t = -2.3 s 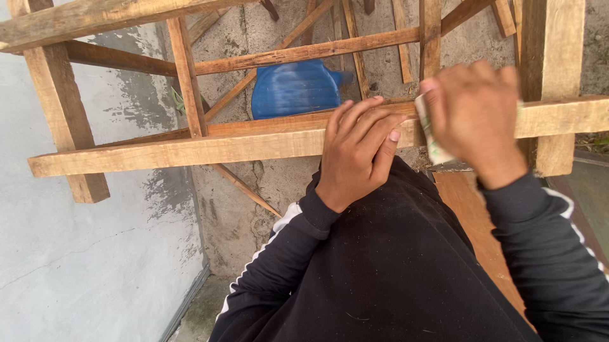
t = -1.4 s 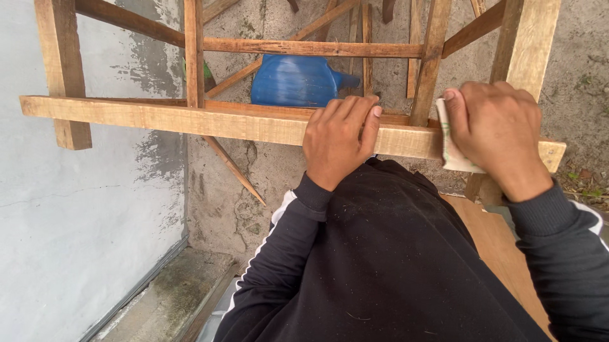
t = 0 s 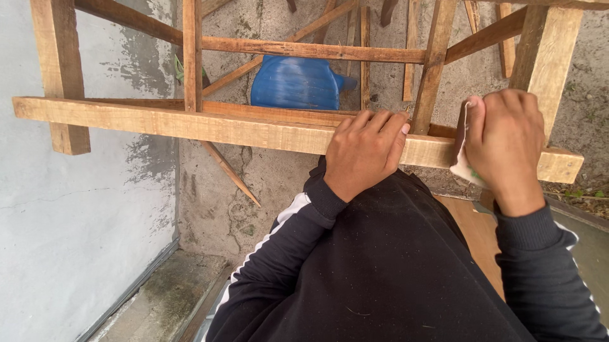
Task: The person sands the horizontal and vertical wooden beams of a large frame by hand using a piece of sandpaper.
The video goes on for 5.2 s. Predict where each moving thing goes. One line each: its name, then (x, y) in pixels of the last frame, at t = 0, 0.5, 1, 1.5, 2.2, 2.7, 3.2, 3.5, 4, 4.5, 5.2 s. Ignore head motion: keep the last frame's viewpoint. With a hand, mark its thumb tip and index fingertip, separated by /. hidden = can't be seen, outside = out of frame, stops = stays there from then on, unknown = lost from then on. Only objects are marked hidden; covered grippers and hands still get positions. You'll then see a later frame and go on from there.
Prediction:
maroon sandpaper sheet with pale backing: (463, 147) (431, 160) (465, 147) (435, 154) (437, 157) (452, 160) (439, 147) (442, 151) (404, 143) (347, 145) (325, 136)
left hand: (402, 129)/(401, 120) (403, 129)/(401, 119) (403, 133)/(400, 123) (404, 134)/(402, 122) (402, 138)/(405, 120) (406, 140)/(408, 124) (377, 129)/(375, 110) (370, 125)/(366, 109) (331, 125)/(334, 114) (296, 102)/(295, 90) (273, 97)/(276, 86)
right hand: (474, 99)/(480, 116) (426, 123)/(442, 132) (465, 103)/(477, 120) (433, 116)/(449, 132) (436, 116)/(453, 128) (446, 123)/(461, 132) (438, 110)/(452, 125) (433, 109)/(452, 131) (399, 98)/(418, 121) (338, 106)/(358, 117) (316, 98)/(339, 112)

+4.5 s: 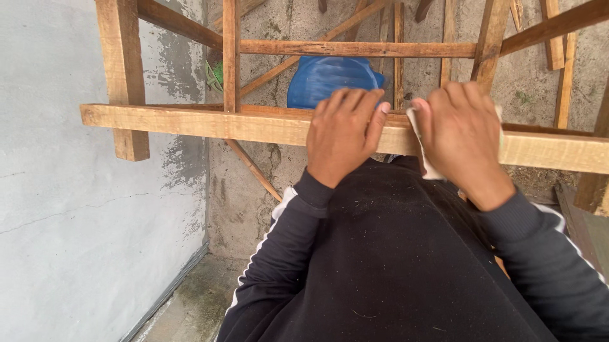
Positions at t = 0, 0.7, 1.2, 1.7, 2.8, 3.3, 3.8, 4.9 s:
maroon sandpaper sheet with pale backing: (423, 147) (400, 139) (409, 134) (410, 136) (351, 136) (327, 132) (319, 131) (314, 126)
left hand: (384, 107)/(378, 93) (360, 102)/(359, 90) (358, 109)/(361, 95) (354, 105)/(354, 93) (276, 97)/(278, 86) (266, 97)/(267, 86) (266, 92)/(268, 81) (224, 108)/(240, 96)
right hand: (417, 108)/(434, 119) (393, 100)/(414, 113) (402, 96)/(419, 111) (400, 100)/(415, 114) (339, 99)/(356, 110) (321, 95)/(336, 105) (310, 97)/(329, 107) (304, 93)/(322, 107)

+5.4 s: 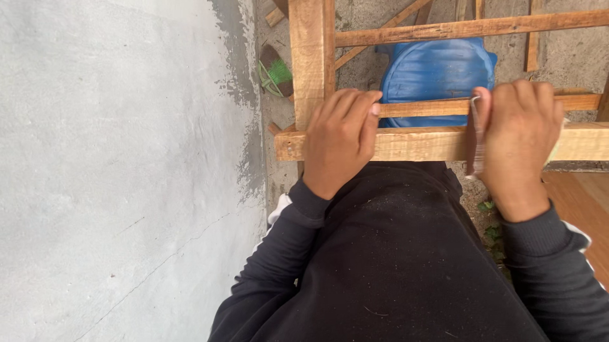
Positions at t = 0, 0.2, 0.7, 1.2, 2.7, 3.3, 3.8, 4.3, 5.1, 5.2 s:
maroon sandpaper sheet with pale backing: (477, 139) (415, 146) (458, 126) (405, 132) (378, 140) (487, 139) (544, 142) outside outside outside
left hand: (374, 107)/(377, 96) (375, 105)/(378, 93) (342, 94)/(346, 86) (336, 93)/(342, 83) (324, 96)/(333, 91) (435, 127)/(441, 117) (513, 119)/(515, 95) (515, 108)/(499, 97) outside outside
right hand: (467, 100)/(483, 113) (410, 107)/(431, 120) (437, 90)/(458, 106) (382, 95)/(403, 104) (333, 118)/(345, 115) (494, 101)/(507, 111) (541, 104)/(557, 110) outside outside outside

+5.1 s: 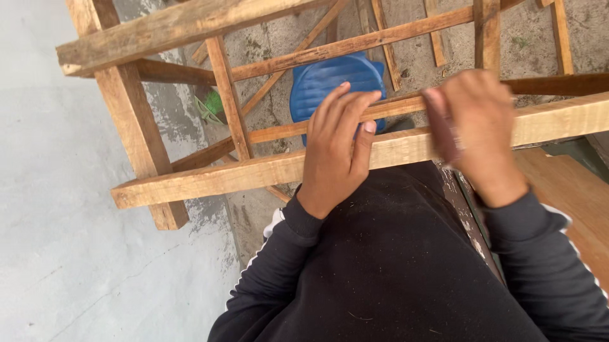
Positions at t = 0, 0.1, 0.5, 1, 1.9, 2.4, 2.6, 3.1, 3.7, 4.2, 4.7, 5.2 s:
maroon sandpaper sheet with pale backing: (443, 128) (472, 118) (519, 106) (537, 101) (530, 77) (562, 86) (591, 95) outside outside outside outside outside
left hand: (369, 119)/(375, 93) (393, 124)/(402, 98) (456, 115)/(455, 88) (457, 103)/(446, 93) (477, 106)/(466, 93) (501, 115)/(499, 89) (501, 122)/(499, 100) (534, 134)/(533, 94) outside outside outside outside
right hand: (431, 94)/(442, 104) (455, 83)/(467, 97) (499, 71)/(515, 83) (518, 67)/(538, 75) (533, 90)/(521, 68) (532, 96)/(530, 84) (562, 105)/(558, 80) outside outside outside outside outside

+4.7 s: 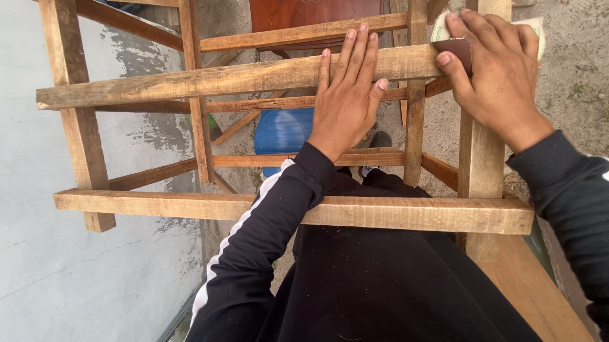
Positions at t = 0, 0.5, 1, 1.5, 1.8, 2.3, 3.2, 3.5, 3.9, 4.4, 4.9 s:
maroon sandpaper sheet with pale backing: (470, 48) (442, 40) (464, 54) (425, 64) (434, 60) (442, 59) (453, 56) (495, 51) (470, 50) (429, 53) (470, 50)
left hand: (385, 80)/(375, 36) (383, 62)/(378, 23) (378, 61)/(376, 31) (372, 56)/(369, 23) (366, 51)/(362, 22) (370, 53)/(365, 21) (370, 49)/(368, 41) (371, 50)/(368, 52) (371, 53)/(366, 39) (372, 55)/(366, 43) (367, 56)/(364, 47)
right hand: (448, 55)/(456, 21) (426, 46)/(442, 14) (432, 85)/(430, 51) (407, 73)/(406, 47) (408, 61)/(406, 53) (420, 59)/(412, 50) (408, 39)/(410, 33) (460, 34)/(463, 26) (428, 39)/(429, 22) (396, 66)/(392, 45) (426, 62)/(423, 36)

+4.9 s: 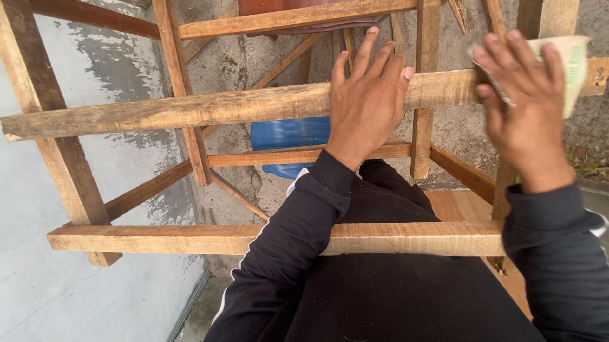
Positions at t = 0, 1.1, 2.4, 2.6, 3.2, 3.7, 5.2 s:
maroon sandpaper sheet with pale backing: (533, 72) (471, 77) (499, 67) (457, 72) (512, 60) (463, 86) (513, 76)
left hand: (406, 73)/(398, 59) (405, 67)/(401, 54) (407, 60)/(400, 48) (407, 61)/(400, 49) (403, 58)/(395, 48) (408, 60)/(401, 52) (409, 62)/(400, 61)
right hand: (476, 81)/(475, 52) (442, 50)/(465, 48) (491, 28)/(492, 46) (454, 42)/(460, 54) (468, 31)/(478, 46) (455, 57)/(476, 59) (481, 43)/(499, 53)

